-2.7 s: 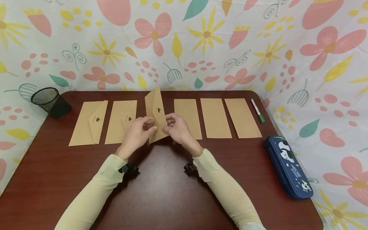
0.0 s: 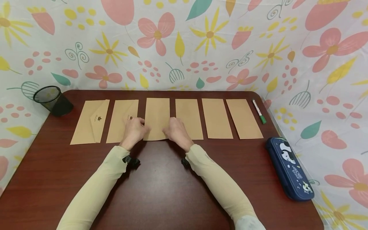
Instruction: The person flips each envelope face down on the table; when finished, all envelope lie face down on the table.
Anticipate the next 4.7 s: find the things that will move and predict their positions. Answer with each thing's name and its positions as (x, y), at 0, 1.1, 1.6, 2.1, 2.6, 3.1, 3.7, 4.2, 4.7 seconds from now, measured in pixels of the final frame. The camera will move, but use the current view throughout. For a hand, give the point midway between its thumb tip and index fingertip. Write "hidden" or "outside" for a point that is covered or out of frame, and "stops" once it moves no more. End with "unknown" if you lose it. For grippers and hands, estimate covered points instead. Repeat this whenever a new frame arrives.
left hand: (152, 124) (150, 121) (135, 119) (124, 119) (120, 119) stops
right hand: (174, 132) (164, 127) (143, 129) (136, 133) (136, 134) (141, 134) (144, 134) (143, 129) (139, 123)

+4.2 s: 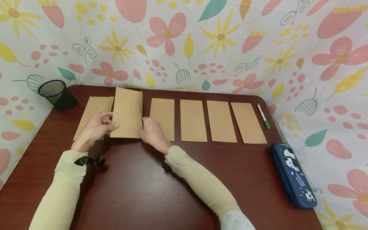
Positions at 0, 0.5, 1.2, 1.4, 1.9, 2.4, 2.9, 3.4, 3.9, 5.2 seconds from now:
brown paper envelope: (127, 113) (127, 113) (129, 111) (129, 109) (126, 106) (127, 104) (125, 107) (126, 113) (128, 118) (129, 117)
left hand: (123, 118) (123, 118) (128, 121) (133, 119) (133, 113) (128, 115) (122, 116) (122, 120) (124, 124) (110, 119)
right hand: (147, 128) (144, 123) (141, 120) (140, 119) (130, 119) (132, 119) (144, 119) (145, 120) (145, 132) (126, 127)

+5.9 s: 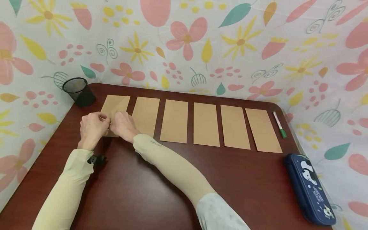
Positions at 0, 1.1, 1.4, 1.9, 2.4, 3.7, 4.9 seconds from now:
brown paper envelope: (112, 112) (110, 115) (109, 113) (108, 110) (108, 110) (108, 105) (103, 100)
left hand: (113, 118) (101, 119) (103, 118) (104, 116) (103, 116) (116, 110) (101, 109)
right hand: (121, 126) (126, 124) (127, 124) (129, 121) (124, 115) (117, 111) (122, 111)

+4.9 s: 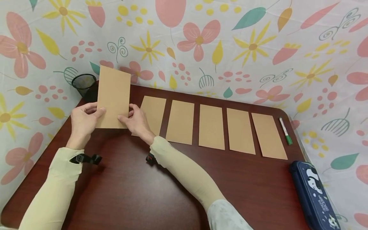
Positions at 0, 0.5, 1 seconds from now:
brown paper envelope: (113, 98) (117, 107) (117, 112)
left hand: (109, 106) (111, 111) (112, 116)
right hand: (130, 110) (132, 115) (130, 125)

